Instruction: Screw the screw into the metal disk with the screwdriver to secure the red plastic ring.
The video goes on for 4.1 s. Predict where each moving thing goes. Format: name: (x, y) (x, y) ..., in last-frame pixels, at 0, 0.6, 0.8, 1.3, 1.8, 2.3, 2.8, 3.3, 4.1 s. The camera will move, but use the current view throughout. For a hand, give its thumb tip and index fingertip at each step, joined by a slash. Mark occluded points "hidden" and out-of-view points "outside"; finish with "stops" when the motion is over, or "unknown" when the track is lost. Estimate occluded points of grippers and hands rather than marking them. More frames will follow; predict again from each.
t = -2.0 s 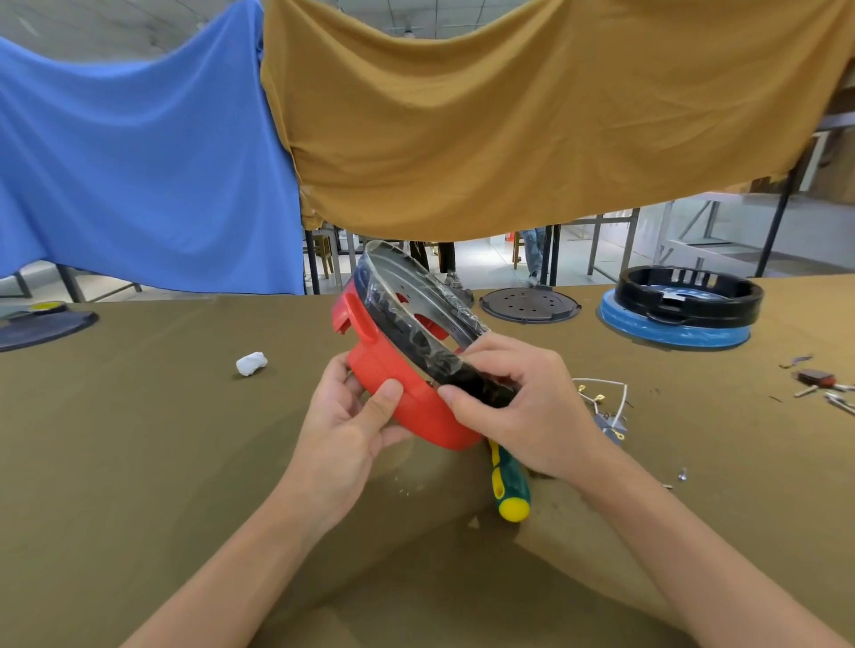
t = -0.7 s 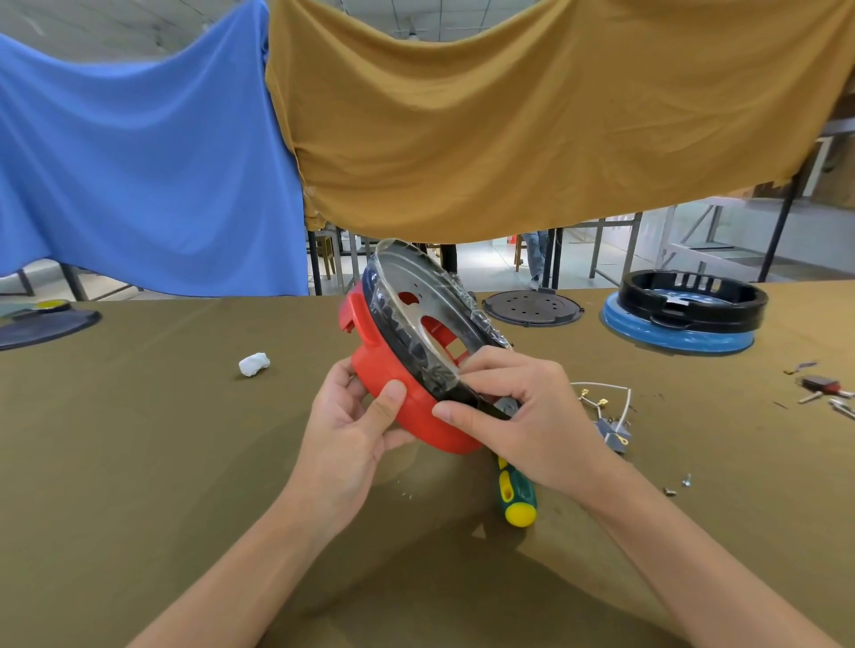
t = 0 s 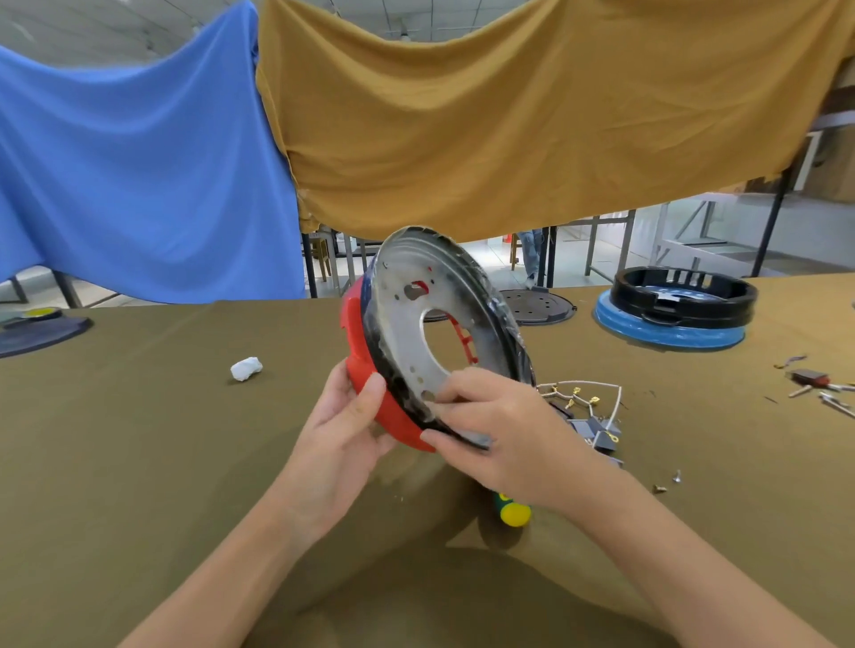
metal disk with red plastic ring: (438, 338) (429, 322) (441, 321) (453, 322) (444, 308) (457, 312) (457, 316) stops
left hand: (391, 377)/(397, 357) (373, 409)/(363, 369) (384, 407)/(369, 367) (397, 411)/(376, 363) (394, 406)/(383, 362) (404, 404)/(382, 362) (398, 411)/(381, 359) (403, 409)/(383, 358) (407, 410)/(384, 355)
right hand: (427, 427)/(425, 419) (402, 436)/(388, 425) (399, 430)/(396, 423) (403, 425)/(405, 423) (403, 428)/(408, 428) (406, 416)/(411, 427) (409, 423)/(410, 427) (413, 423)/(413, 428) (415, 419)/(416, 422)

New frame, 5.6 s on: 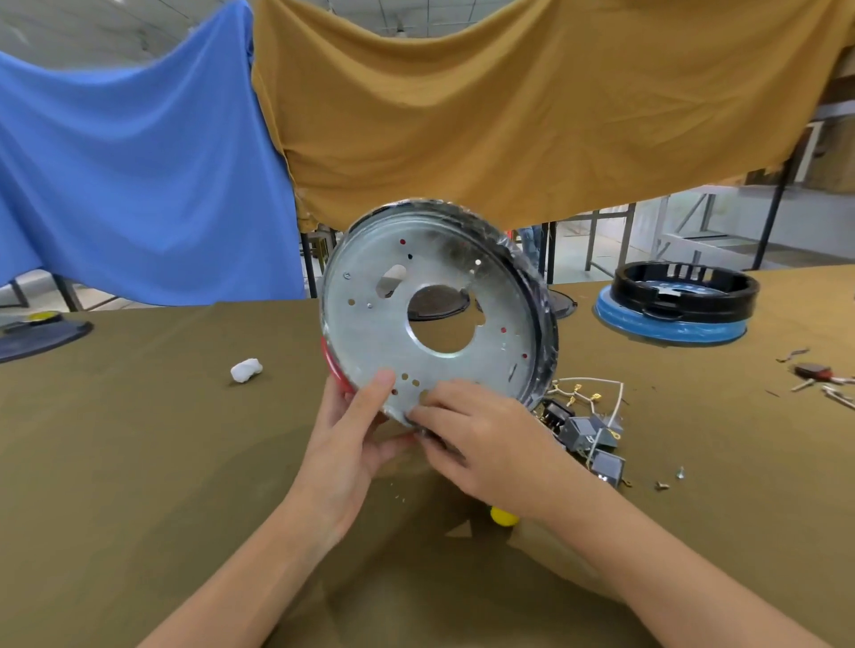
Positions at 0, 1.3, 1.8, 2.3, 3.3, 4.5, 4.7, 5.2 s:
metal disk with red plastic ring: (438, 317) (403, 355) (402, 354) (402, 354) (419, 352) (383, 339) (352, 322) (335, 314)
green and yellow screwdriver: (502, 514) (502, 514) (502, 514) (502, 514) (502, 514) (502, 514) (492, 453) (478, 387)
small silver screw: hidden hidden hidden hidden hidden (372, 426) (355, 413) (341, 409)
left hand: (399, 375)/(386, 342) (413, 386)/(380, 336) (403, 392)/(378, 338) (412, 384)/(377, 336) (394, 389)/(374, 359) (349, 409)/(335, 375) (333, 397)/(307, 368) (319, 396)/(280, 359)
right hand: (423, 432)/(418, 420) (438, 365)/(436, 391) (436, 362)/(424, 378) (436, 363)/(424, 382) (405, 438)/(405, 423) (454, 390)/(485, 422) (461, 479)/(489, 444) (462, 395)/(459, 371)

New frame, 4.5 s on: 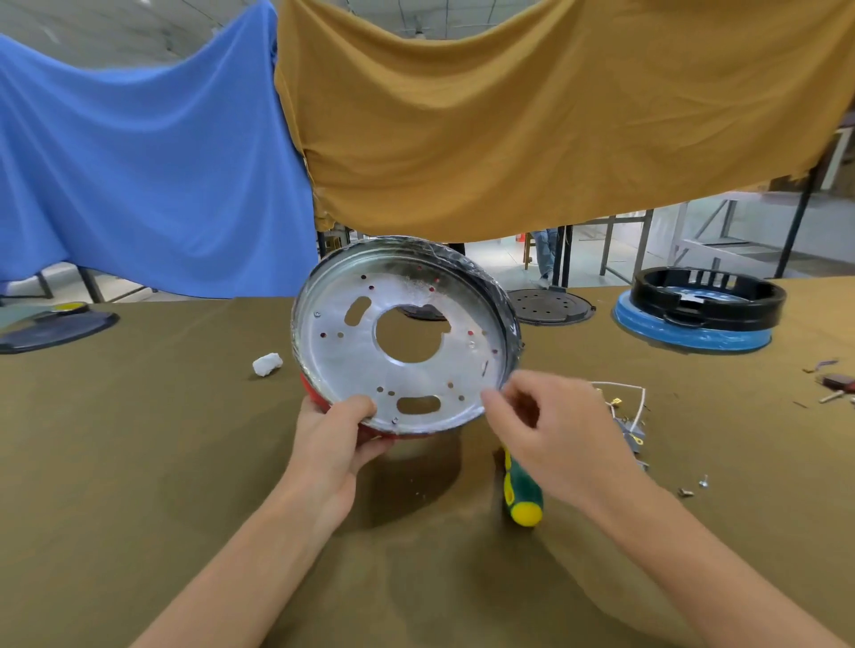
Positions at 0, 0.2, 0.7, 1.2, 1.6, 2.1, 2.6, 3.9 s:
metal disk with red plastic ring: (406, 337) (376, 320) (360, 311) (355, 309) (355, 308) (351, 308) (358, 309) (368, 328)
green and yellow screwdriver: (520, 486) (514, 454) (507, 387) (496, 417) (495, 417) (493, 421) (488, 424) (484, 423)
small silver screw: (394, 422) (377, 409) (363, 405) (363, 401) (364, 400) (361, 402) (360, 404) (360, 414)
left hand: (372, 405)/(358, 371) (356, 393)/(332, 363) (343, 391)/(305, 353) (339, 390)/(305, 356) (339, 390)/(304, 354) (340, 391)/(300, 355) (335, 387)/(300, 351) (339, 398)/(308, 363)
right hand: (479, 389)/(509, 422) (482, 478)/(510, 444) (488, 394)/(486, 370) (481, 422)/(476, 410) (479, 421)/(472, 410) (479, 423)/(473, 412) (465, 429)/(468, 410) (477, 402)/(505, 423)

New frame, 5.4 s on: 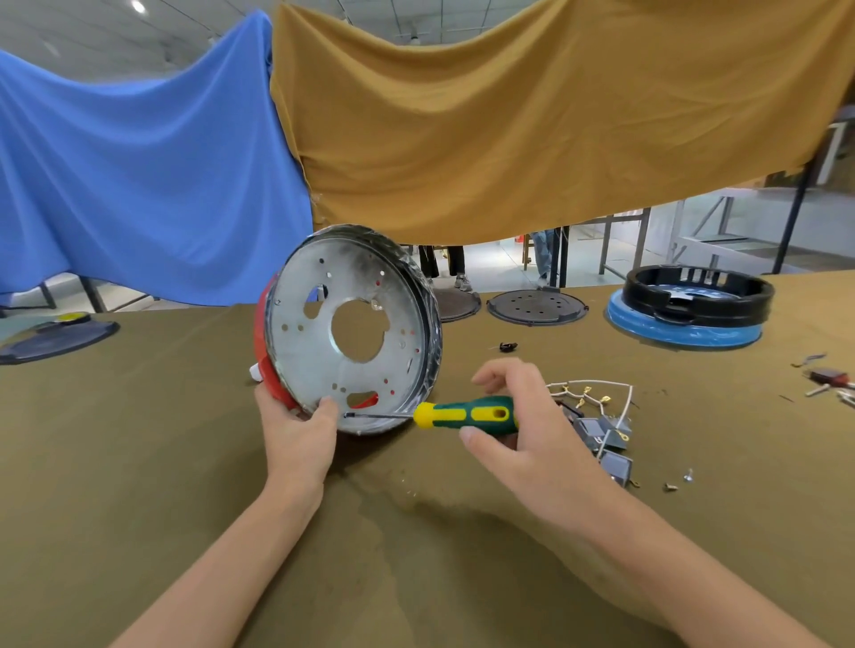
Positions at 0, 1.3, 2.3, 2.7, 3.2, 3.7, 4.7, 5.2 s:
metal disk with red plastic ring: (350, 330) (357, 331) (352, 328) (350, 327) (350, 327) (356, 328) (366, 328) (369, 328)
green and yellow screwdriver: (458, 415) (467, 420) (453, 417) (461, 422) (457, 429) (463, 441) (469, 457) (462, 460)
left hand: (327, 400)/(292, 371) (336, 399)/(303, 371) (333, 398)/(298, 370) (331, 398)/(296, 368) (330, 397)/(296, 368) (334, 395)/(301, 365) (345, 401)/(321, 362) (350, 401)/(323, 363)
right hand: (462, 423)/(466, 400) (461, 418)/(471, 404) (454, 425)/(461, 403) (451, 433)/(455, 406) (445, 440)/(452, 415) (439, 452)/(452, 425) (453, 437)/(454, 459) (440, 442)/(459, 456)

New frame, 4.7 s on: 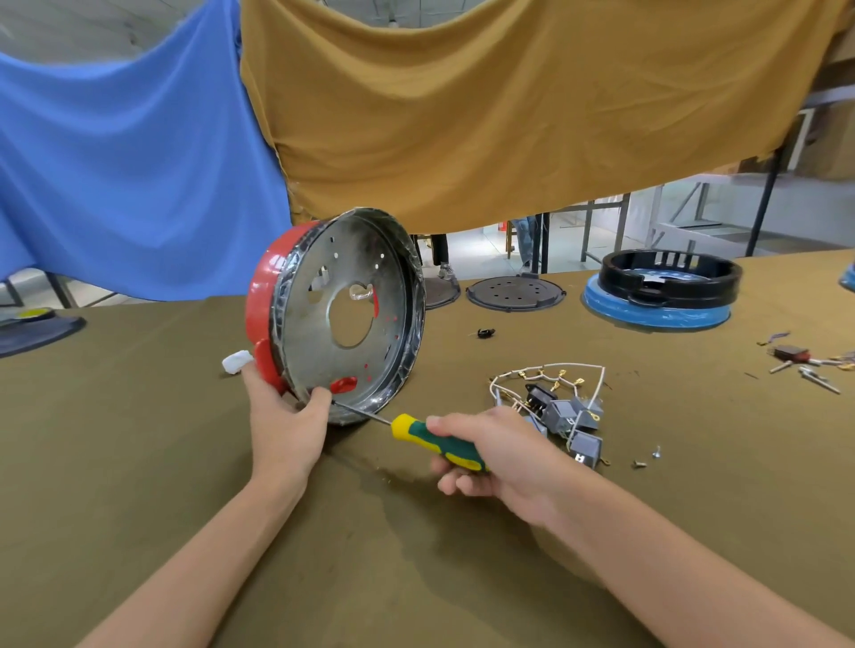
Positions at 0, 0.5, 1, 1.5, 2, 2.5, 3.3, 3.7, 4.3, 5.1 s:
metal disk with red plastic ring: (338, 315) (341, 316) (344, 314) (297, 322) (347, 315) (410, 317) (388, 289) (372, 304) (374, 307) (405, 319)
green and yellow screwdriver: (434, 440) (427, 443) (432, 442) (446, 416) (427, 470) stops
small silver screw: (333, 401) (334, 400) (333, 400) (296, 401) (315, 405) hidden hidden hidden hidden hidden
small metal screw: (639, 465) (639, 465) (639, 465) (639, 465) (639, 465) (639, 465) (639, 465) (639, 465) (557, 441) (447, 409)
left hand: (318, 390)/(291, 352) (323, 390)/(293, 352) (320, 383)/(296, 353) (263, 375)/(234, 373) (290, 368)/(294, 354) (360, 405)/(343, 352) (344, 380)/(323, 337) (325, 384)/(307, 348) (322, 380)/(307, 347) (322, 359)/(314, 342)
right hand: (425, 422)/(428, 444) (412, 428)/(432, 441) (418, 420)/(433, 431) (452, 433)/(448, 406) (447, 403)/(460, 405) (495, 363)/(501, 346) (486, 344)/(467, 353) (589, 413)/(584, 412) (617, 433)/(613, 432) (457, 396)/(445, 397)

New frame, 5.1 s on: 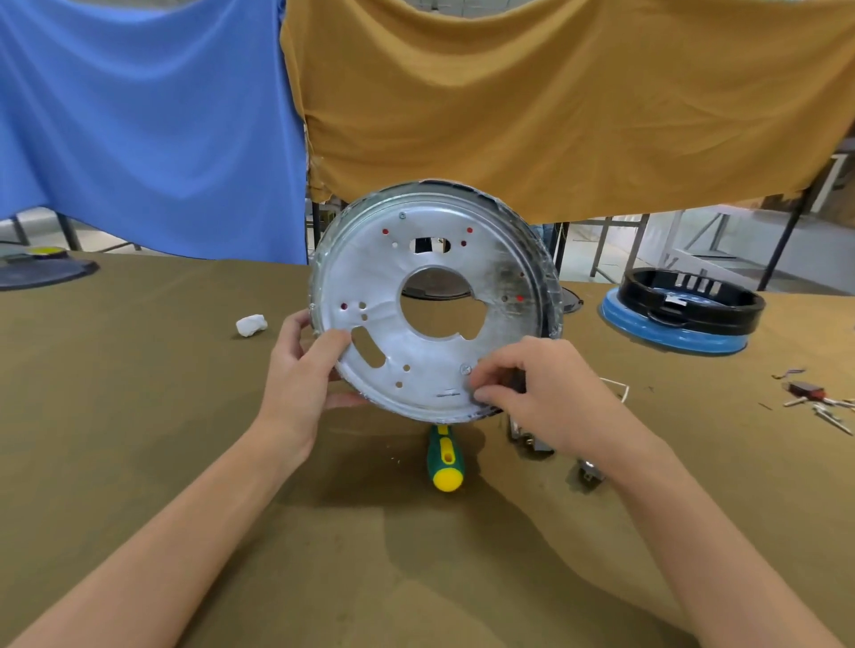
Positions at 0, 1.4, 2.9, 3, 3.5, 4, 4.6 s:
left hand: (346, 331)/(339, 313) (356, 331)/(339, 308) (357, 334)/(341, 309) (353, 334)/(337, 310) (354, 327)/(336, 310) (362, 329)/(339, 305) (367, 332)/(343, 307)
right hand: (479, 385)/(466, 384) (484, 402)/(482, 407) (475, 404)/(479, 412) (481, 396)/(480, 403) (473, 404)/(466, 402) (476, 402)/(473, 407) (483, 402)/(479, 410)

